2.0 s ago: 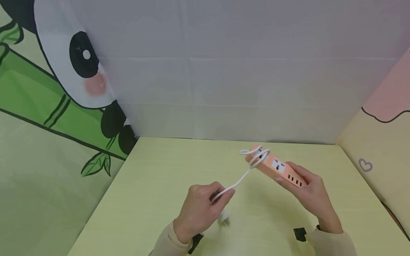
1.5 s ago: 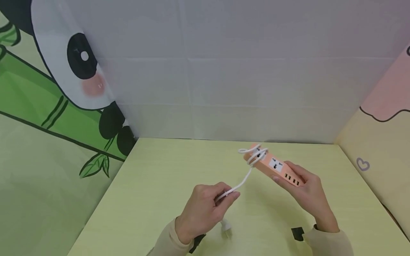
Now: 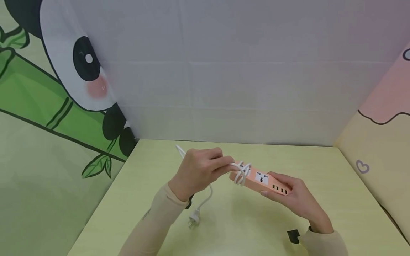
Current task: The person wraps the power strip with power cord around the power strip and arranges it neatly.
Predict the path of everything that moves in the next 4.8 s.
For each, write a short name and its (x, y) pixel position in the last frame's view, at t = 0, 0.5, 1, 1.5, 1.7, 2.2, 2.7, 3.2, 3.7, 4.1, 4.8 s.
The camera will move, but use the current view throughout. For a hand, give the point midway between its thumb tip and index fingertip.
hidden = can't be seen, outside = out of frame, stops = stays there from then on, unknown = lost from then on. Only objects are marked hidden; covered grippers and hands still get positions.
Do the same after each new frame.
peach power strip with white cord: (258, 180) (258, 180) (258, 183) (256, 184) (255, 186) (253, 187) (252, 187) (255, 185) (260, 181) (265, 178) (266, 171)
left hand: (227, 167) (231, 160) (231, 157) (237, 154) (236, 155) (236, 154) (234, 153) (237, 156) (240, 163) (235, 173) (244, 180)
right hand: (259, 182) (258, 183) (258, 187) (257, 188) (255, 189) (253, 190) (253, 190) (255, 188) (261, 184) (266, 180) (267, 173)

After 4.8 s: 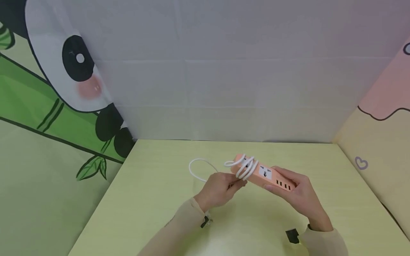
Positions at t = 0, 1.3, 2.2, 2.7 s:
peach power strip with white cord: (261, 174) (274, 165) (285, 159) (279, 167)
left hand: (239, 183) (236, 194) (221, 201) (224, 207)
right hand: (263, 176) (276, 169) (287, 163) (281, 170)

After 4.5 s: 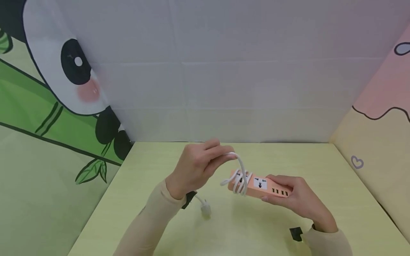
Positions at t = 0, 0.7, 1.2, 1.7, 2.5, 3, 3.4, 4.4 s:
peach power strip with white cord: (257, 186) (257, 191) (256, 195) (257, 196) (261, 193) (266, 181) (264, 176) (263, 172)
left hand: (228, 157) (230, 144) (229, 146) (232, 151) (238, 167) (229, 183) (238, 190) (236, 198)
right hand: (258, 187) (258, 192) (256, 195) (259, 197) (263, 193) (268, 181) (267, 177) (265, 174)

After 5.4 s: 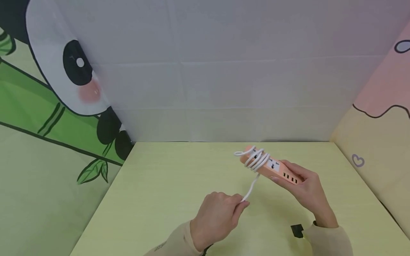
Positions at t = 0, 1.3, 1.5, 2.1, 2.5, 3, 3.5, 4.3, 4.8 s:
peach power strip with white cord: (268, 166) (278, 158) (279, 157) (277, 159) (267, 172) (260, 184) (255, 197) (252, 207) (256, 206)
left hand: (236, 208) (233, 205) (233, 204) (232, 192) (227, 179) (225, 170) (229, 159) (234, 161) (235, 170)
right hand: (270, 170) (276, 163) (279, 162) (276, 164) (268, 174) (260, 185) (255, 198) (254, 207) (258, 205)

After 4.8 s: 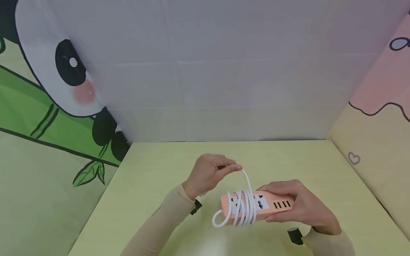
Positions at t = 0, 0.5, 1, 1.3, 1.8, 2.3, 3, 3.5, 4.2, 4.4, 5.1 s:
peach power strip with white cord: (255, 206) (259, 199) (263, 187) (267, 179) (274, 166) (273, 163) (269, 163) (265, 162) (265, 160) (263, 161) (259, 164)
left hand: (233, 169) (234, 174) (229, 188) (234, 192) (237, 202) (238, 202) (241, 205) (241, 203) (237, 192) (236, 189) (232, 177)
right hand: (257, 205) (261, 199) (267, 188) (270, 180) (277, 169) (276, 167) (270, 165) (266, 164) (264, 163) (263, 164) (259, 167)

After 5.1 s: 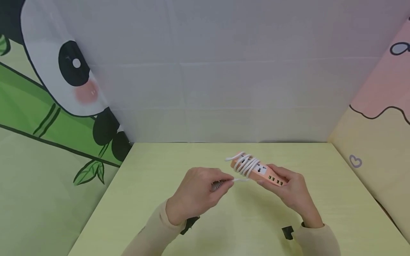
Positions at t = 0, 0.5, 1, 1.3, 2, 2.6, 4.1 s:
peach power strip with white cord: (257, 171) (250, 179) (241, 194) (240, 199) (239, 204) (236, 205) (228, 208)
left hand: (227, 183) (223, 176) (221, 172) (223, 172) (220, 183) (219, 190) (215, 194)
right hand: (257, 173) (250, 181) (241, 195) (240, 200) (239, 204) (236, 204) (226, 206)

